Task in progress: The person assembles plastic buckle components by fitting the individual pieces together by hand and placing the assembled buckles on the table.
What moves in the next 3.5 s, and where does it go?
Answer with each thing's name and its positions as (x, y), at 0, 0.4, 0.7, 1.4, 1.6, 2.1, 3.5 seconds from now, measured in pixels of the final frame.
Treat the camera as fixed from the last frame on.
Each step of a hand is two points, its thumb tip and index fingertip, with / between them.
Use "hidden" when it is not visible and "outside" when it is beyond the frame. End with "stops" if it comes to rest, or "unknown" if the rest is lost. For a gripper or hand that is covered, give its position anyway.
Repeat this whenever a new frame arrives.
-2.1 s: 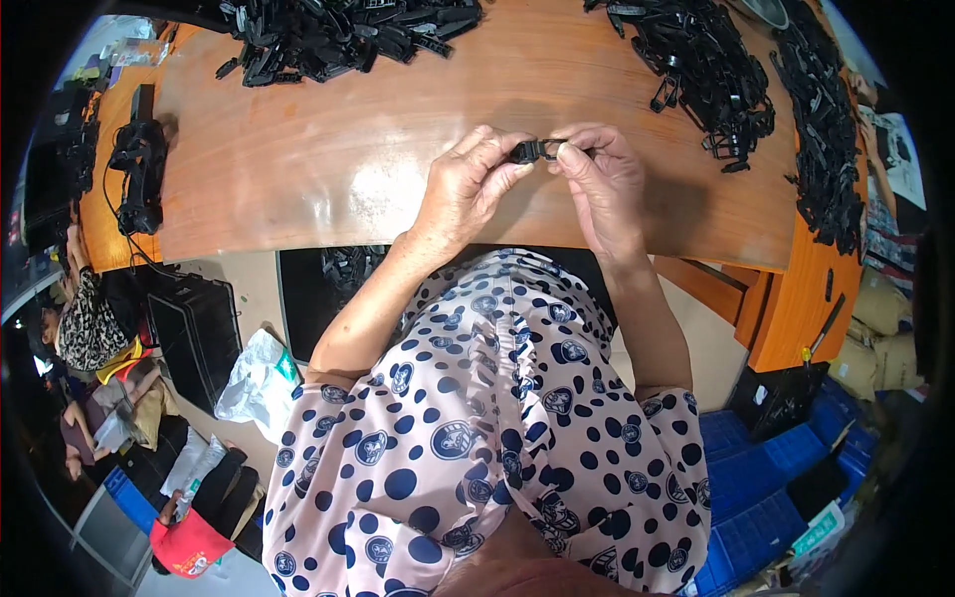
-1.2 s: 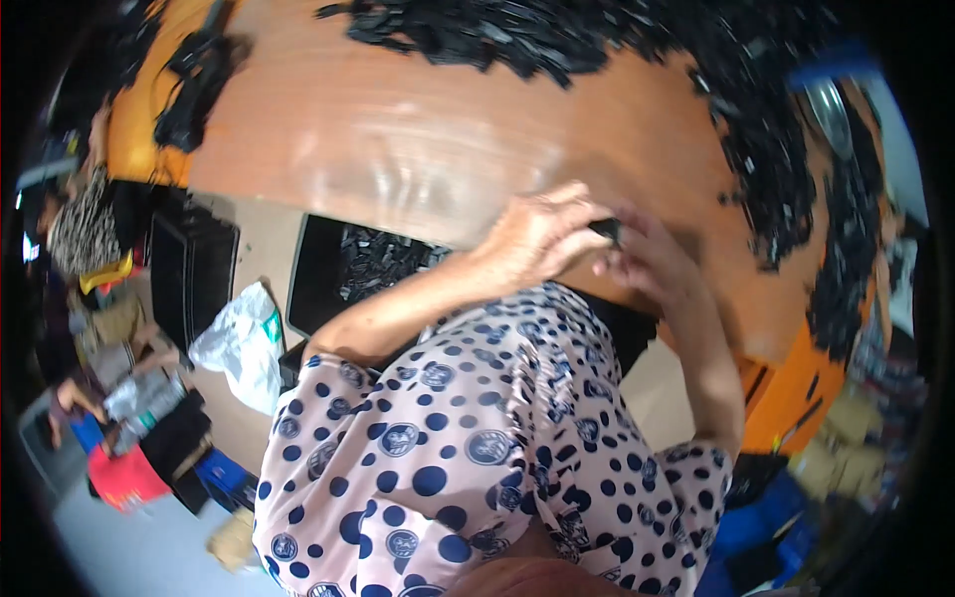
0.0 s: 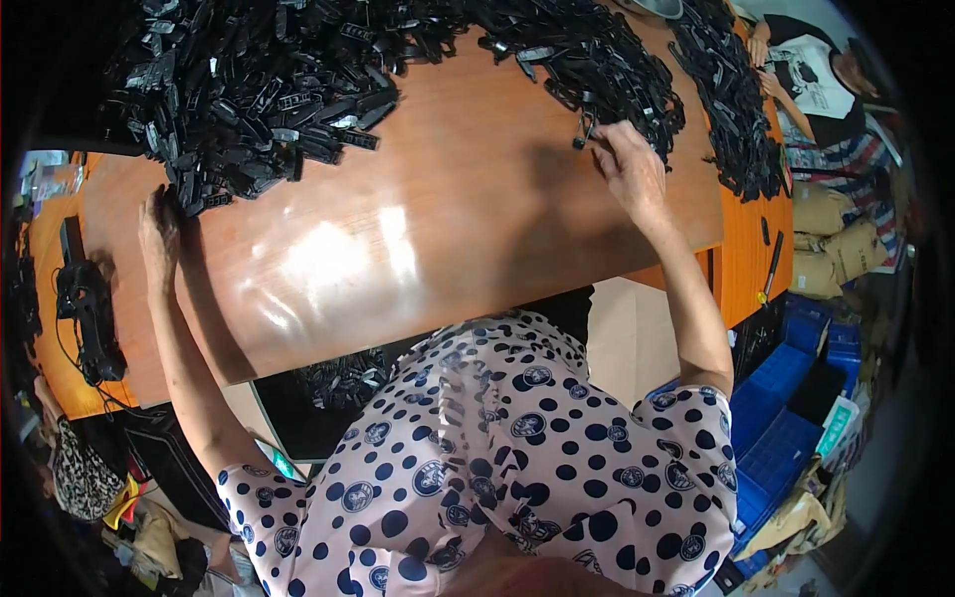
black plastic buckle body: hidden hidden (272, 219) (373, 235) (394, 238) (412, 253) (339, 293)
black plastic buckle frame: hidden hidden (489, 121) (417, 219) (420, 229) (429, 244) hidden
left hand: (162, 204)/(161, 190) (245, 210)/(242, 210) (289, 222)/(270, 223) (384, 245)/(372, 231) (404, 251)/(396, 230) (420, 263)/(413, 244) (353, 284)/(356, 286)
right hand: (601, 148)/(596, 133) (562, 120)/(548, 105) (483, 124)/(478, 104) (422, 219)/(417, 211) (427, 228)/(420, 219) (436, 236)/(430, 231) (546, 161)/(555, 149)

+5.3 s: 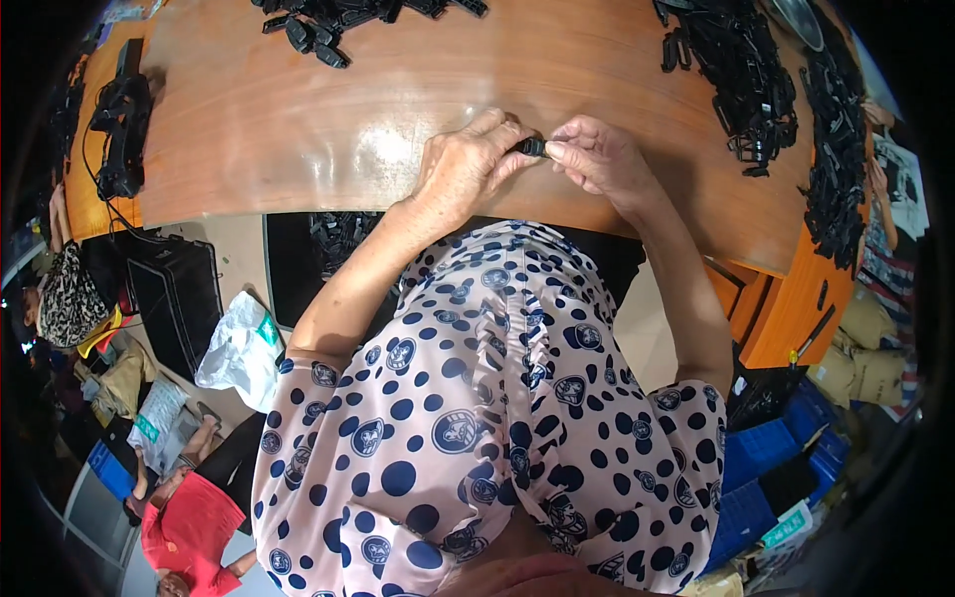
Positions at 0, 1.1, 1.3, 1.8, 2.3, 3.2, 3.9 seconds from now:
black plastic buckle body: (528, 146) (351, 256) hidden hidden hidden hidden hidden
black plastic buckle frame: (546, 149) (374, 247) hidden hidden hidden hidden hidden
black plastic buckle body: hidden hidden hidden hidden (464, 31) (533, 116) (558, 145)
black plastic buckle frame: hidden hidden hidden hidden (639, 62) (561, 124) (578, 146)
left hand: (530, 159)/(531, 136) (374, 256)/(375, 239) (320, 265)/(299, 243) outside (462, 44)/(460, 26) (530, 128)/(542, 106) (558, 164)/(545, 147)
right hand: (550, 145)/(547, 147) (370, 262)/(373, 259) (400, 258)/(387, 223) (686, 90)/(695, 85) (644, 65)/(659, 62) (569, 131)/(563, 117) (574, 138)/(581, 139)

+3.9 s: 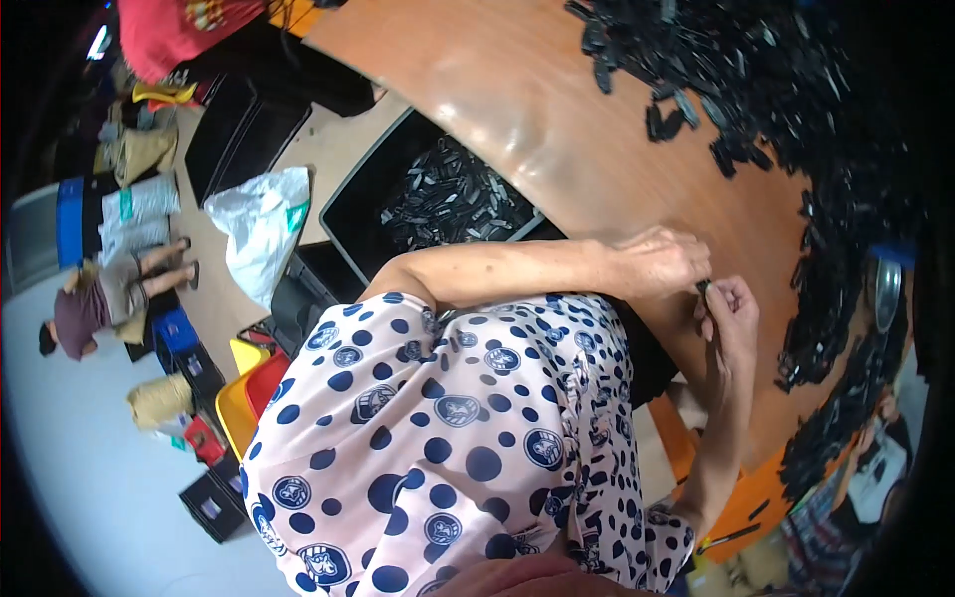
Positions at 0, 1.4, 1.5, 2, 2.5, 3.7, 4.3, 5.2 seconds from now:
black plastic buckle body: (654, 122) (682, 143) (684, 144) (684, 167) (720, 256) (704, 273) (696, 283) (681, 225)
black plastic buckle frame: hidden hidden hidden (747, 246) (733, 273) (722, 294) (702, 293) hidden
left hand: (690, 293)/(691, 276) (633, 123)/(637, 117) (663, 153)/(671, 133) (678, 179)/(685, 162) (709, 269)/(723, 249) (696, 284)/(710, 268) (691, 290)/(700, 272) (696, 207)/(700, 216)
right hand: (709, 284)/(711, 288) (789, 267)/(800, 264) (794, 281)/(812, 259) (754, 251)/(760, 249) (737, 284)/(740, 268) (733, 301)/(727, 287) (708, 294)/(701, 297) (737, 258)/(734, 244)

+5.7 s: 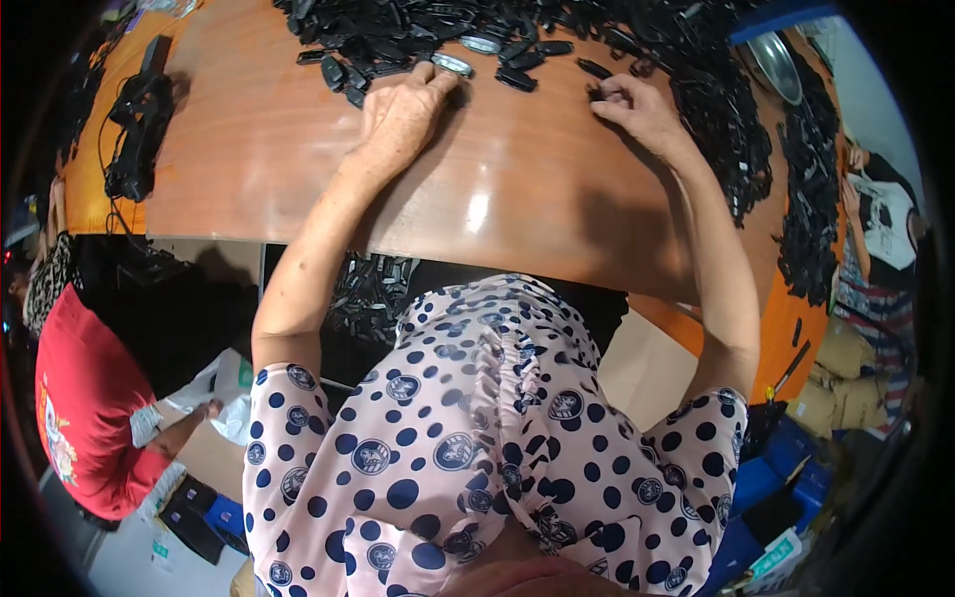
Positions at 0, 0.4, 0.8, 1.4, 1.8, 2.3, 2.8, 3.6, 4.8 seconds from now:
black plastic buckle body: (452, 96) (442, 112) (449, 118) (477, 131) (511, 153) (508, 178) (491, 220) hidden hidden
black plastic buckle frame: (594, 69) (594, 69) (591, 63) (563, 155) (540, 161) (525, 182) (501, 228) hidden hidden
black plastic buckle body: (595, 94) (552, 157) (552, 157) (552, 157) (552, 157) (552, 157) (552, 157) (557, 156) (489, 148)
left hand: (446, 99)/(455, 81) (443, 111)/(428, 107) (420, 117)/(438, 98) (465, 137)/(475, 112) (510, 168)/(506, 149) (508, 194)/(506, 170) (491, 233)/(489, 213) (363, 276)/(351, 253) (498, 162)/(503, 138)
right hand: (599, 107)/(604, 92) (588, 124)/(592, 111) (589, 64)/(607, 66) (554, 159)/(550, 146) (552, 163)/(545, 154) (533, 178)/(534, 172) (507, 213)/(504, 218) (557, 179)/(557, 155) (541, 150)/(531, 139)

